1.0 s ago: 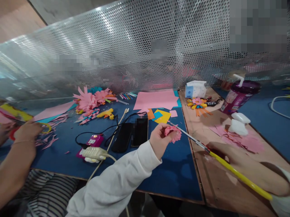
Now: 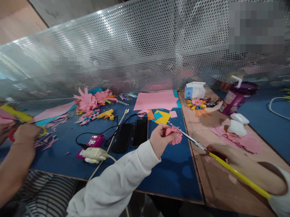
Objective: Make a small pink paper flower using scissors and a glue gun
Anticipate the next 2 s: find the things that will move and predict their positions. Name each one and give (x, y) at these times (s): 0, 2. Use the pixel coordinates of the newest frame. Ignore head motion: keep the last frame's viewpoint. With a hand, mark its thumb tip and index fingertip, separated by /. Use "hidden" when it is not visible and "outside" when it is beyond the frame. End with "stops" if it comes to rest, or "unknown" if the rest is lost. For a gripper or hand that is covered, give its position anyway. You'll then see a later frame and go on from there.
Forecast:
left hand: (180, 134)/(172, 130) (176, 130)/(174, 131)

